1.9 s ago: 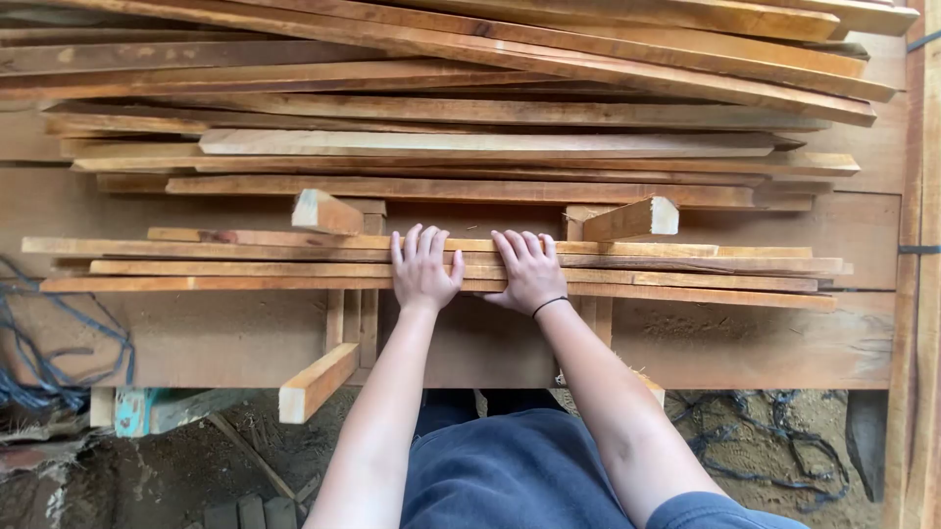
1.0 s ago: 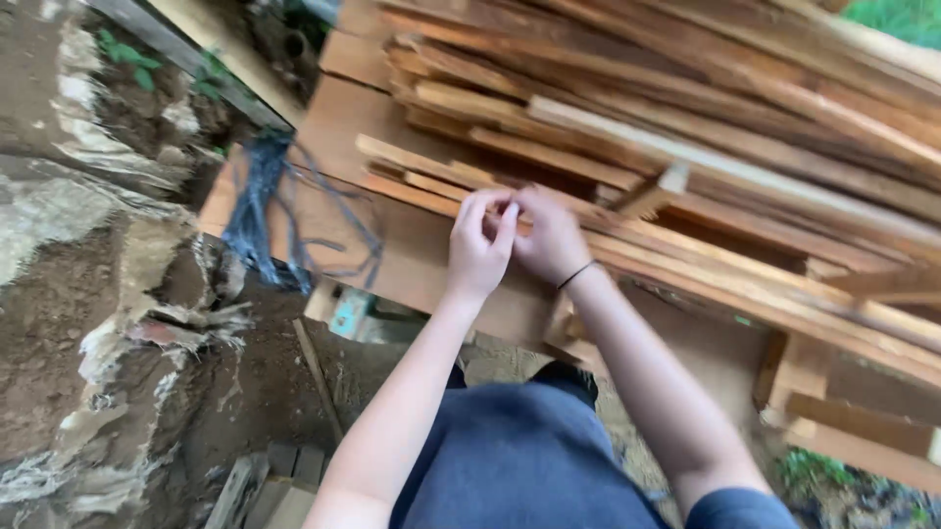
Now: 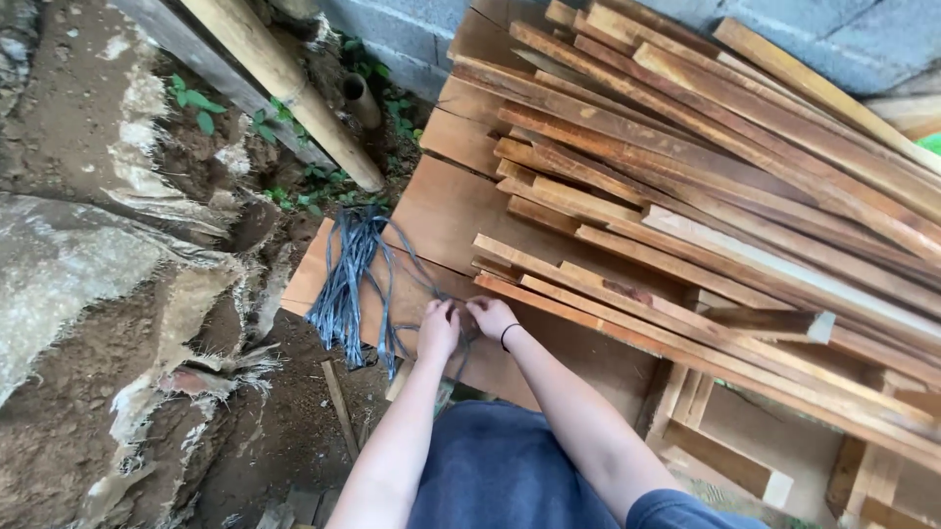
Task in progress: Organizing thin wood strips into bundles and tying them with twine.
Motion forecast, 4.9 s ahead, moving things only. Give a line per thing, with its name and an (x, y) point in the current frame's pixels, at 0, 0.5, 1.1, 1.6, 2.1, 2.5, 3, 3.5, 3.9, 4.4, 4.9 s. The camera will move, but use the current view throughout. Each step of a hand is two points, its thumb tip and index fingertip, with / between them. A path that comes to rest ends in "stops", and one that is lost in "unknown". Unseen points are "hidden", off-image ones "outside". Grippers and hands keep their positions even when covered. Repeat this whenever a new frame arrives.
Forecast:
dark blue-grey twine strand: (462, 323) (462, 358) (640, 243) (575, 279) (581, 280) (635, 308) (630, 378) (655, 307) stops
dark blue-grey twine strand: (407, 253) (407, 253) (405, 267) (439, 293) stops
left hand: (459, 312)/(453, 302) (450, 313)/(446, 303) (454, 311)/(443, 301) (567, 320)/(576, 325) (566, 312)/(585, 305) (566, 318)/(585, 310) (631, 365)/(638, 366) (670, 310)/(638, 322) (693, 268)/(663, 286) (650, 301)/(635, 288) (643, 296)/(638, 294)
right hand: (467, 305)/(467, 306) (482, 299)/(480, 296) (657, 262)/(652, 249) (625, 288)/(623, 291) (624, 285)/(625, 286) (626, 286)/(628, 289) (657, 299)/(660, 307) (687, 287)/(661, 286) (648, 303)/(641, 300) (656, 287)/(649, 289) (669, 292)/(666, 278)

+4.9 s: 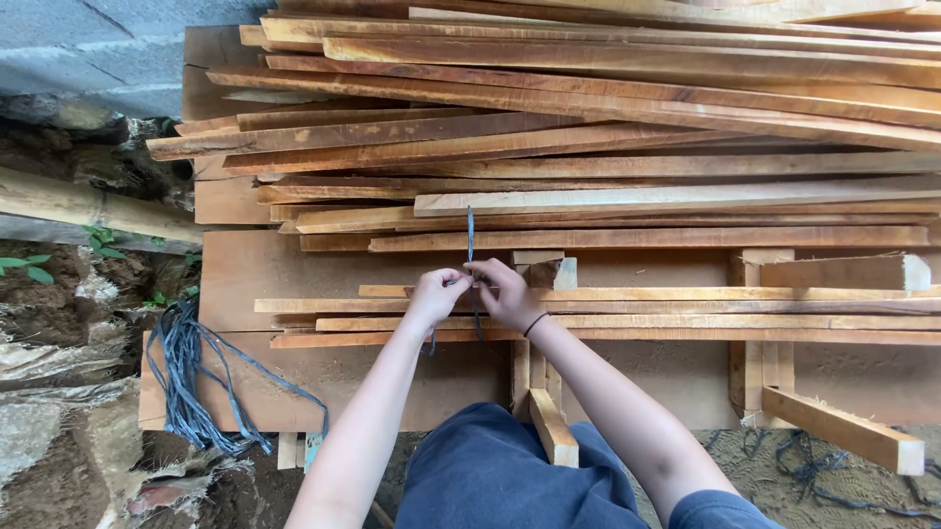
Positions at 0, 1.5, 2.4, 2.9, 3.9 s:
dark blue-grey twine strand: (473, 291) (479, 313) (482, 293) (477, 295) (479, 301)
left hand: (473, 284)/(472, 282) (479, 344)/(476, 369) (446, 261)/(441, 276) (442, 265)/(453, 280) (479, 304)/(481, 325)
right hand: (479, 280)/(465, 270) (476, 261)/(473, 267) (472, 266)/(476, 265) (479, 252)/(474, 254) (473, 259)/(474, 256)

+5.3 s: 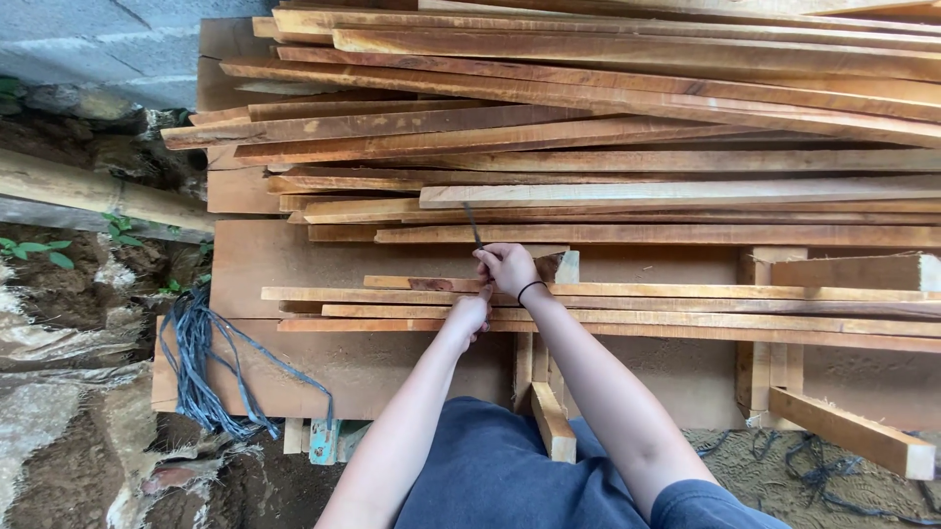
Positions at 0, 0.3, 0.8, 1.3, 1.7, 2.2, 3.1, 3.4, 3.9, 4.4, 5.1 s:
dark blue-grey twine strand: (276, 360) (276, 360) (276, 360) (276, 360) (276, 360) (276, 360) (276, 360) (276, 360) (219, 348) (268, 346) (595, 306)
left hand: (490, 288)/(489, 311) (474, 293)/(474, 306) (461, 250)/(459, 239) (478, 272)/(474, 268) (478, 273)/(479, 271) (478, 268)/(478, 270) (478, 244)/(470, 260) (477, 235)/(469, 251) (287, 334)/(280, 339) (327, 354)/(339, 347) (483, 351)/(490, 329)
right hand: (477, 256)/(473, 262) (480, 268)/(479, 267) (481, 271)/(477, 273) (482, 264)/(480, 271) (492, 270)/(479, 264) (492, 282)/(489, 275) (509, 304)/(496, 301) (507, 306)/(497, 300) (355, 349)/(348, 326) (320, 374)/(328, 346) (592, 245)/(569, 262)

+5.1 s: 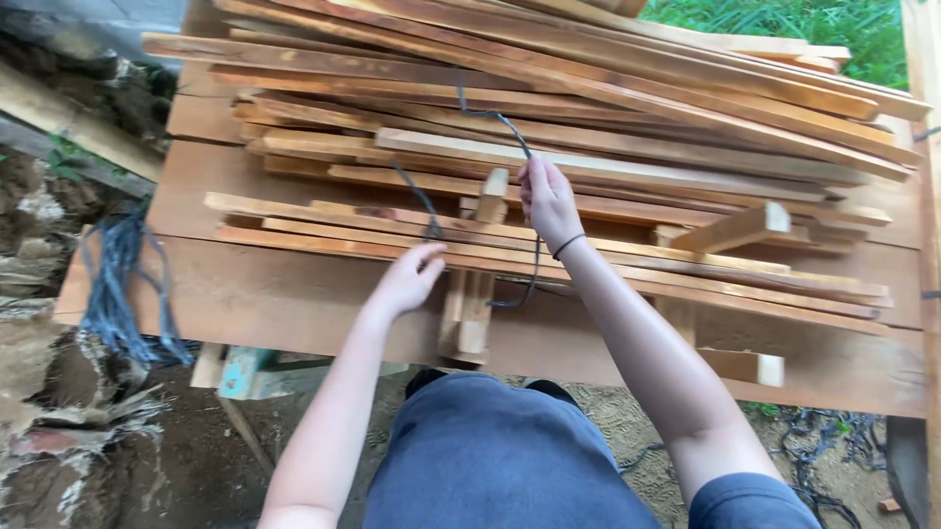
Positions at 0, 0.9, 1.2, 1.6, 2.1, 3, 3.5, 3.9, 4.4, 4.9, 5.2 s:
dark blue-grey twine strand: (531, 173) (601, 313) (612, 302) (598, 344) (657, 265) (640, 237) (644, 238) (639, 259) (651, 228) (639, 232) (635, 229)
left hand: (439, 266)/(447, 251) (594, 242)/(569, 245) (605, 244)/(578, 251) (581, 256)/(579, 260) (608, 228)/(624, 231) (625, 242)/(618, 254) (612, 255)/(615, 253) (603, 244)/(598, 250) (613, 242)/(613, 244) (616, 242)/(617, 245) (619, 236)/(621, 237)
right hand: (536, 157)/(517, 174) (586, 320)/(575, 326) (580, 313)/(578, 309) (568, 342)/(566, 343) (646, 282)/(625, 285) (617, 253)/(612, 251) (622, 254)/(626, 242) (649, 302)/(638, 301) (635, 215)/(629, 216) (629, 240)/(626, 247) (619, 254)/(613, 254)

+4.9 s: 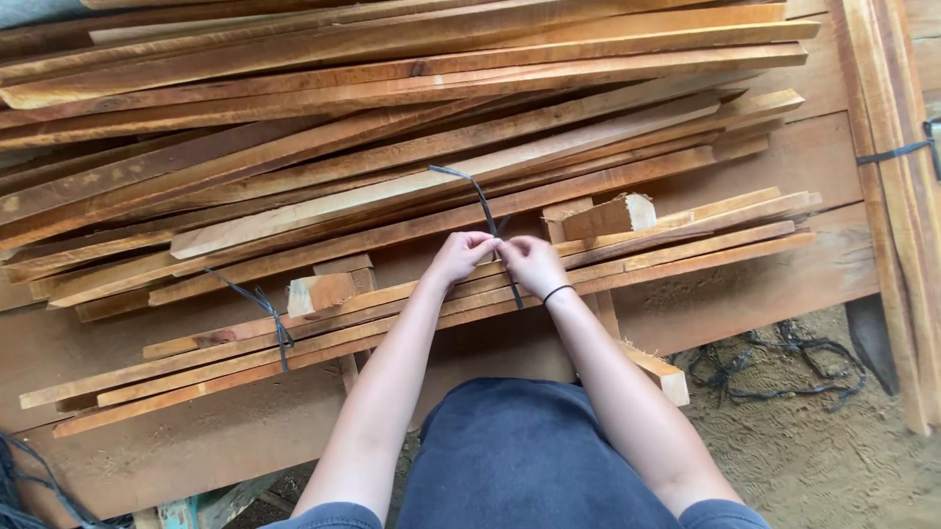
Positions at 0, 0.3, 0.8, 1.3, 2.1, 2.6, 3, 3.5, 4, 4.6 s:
left hand: (497, 244)/(500, 244) (496, 239)/(500, 238) (496, 240)/(503, 232) (472, 213)/(413, 215) (503, 249)/(498, 241) (502, 249)/(499, 247) (500, 243)/(498, 248) (488, 228)/(492, 233) (477, 220)/(489, 229) (469, 214)/(480, 219)
right hand: (504, 246)/(508, 247) (505, 256)/(501, 254) (497, 251)/(494, 255) (508, 240)/(496, 250) (509, 240)/(503, 247) (515, 256)/(505, 249) (504, 266)/(500, 259) (499, 254)/(494, 264) (508, 293)/(510, 300) (503, 243)/(501, 240)

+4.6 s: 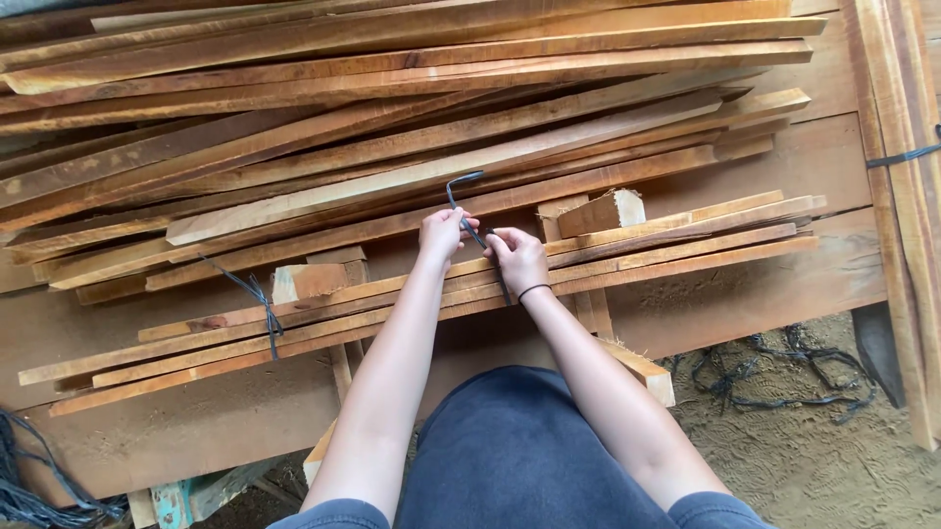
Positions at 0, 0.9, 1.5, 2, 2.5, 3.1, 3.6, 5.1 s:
left hand: (456, 210)/(467, 216) (481, 248)/(490, 241) (482, 249)/(486, 244) (482, 252)/(485, 246) (481, 248)/(483, 244) (481, 250)/(484, 244) (480, 240)/(484, 241) (490, 232)/(491, 240)
right hand: (489, 240)/(487, 237) (488, 244)/(484, 245) (482, 254)/(495, 242) (491, 256)/(493, 252) (490, 253)/(480, 234) (489, 254)/(491, 258) (483, 258)/(488, 246) (485, 269)/(497, 276)

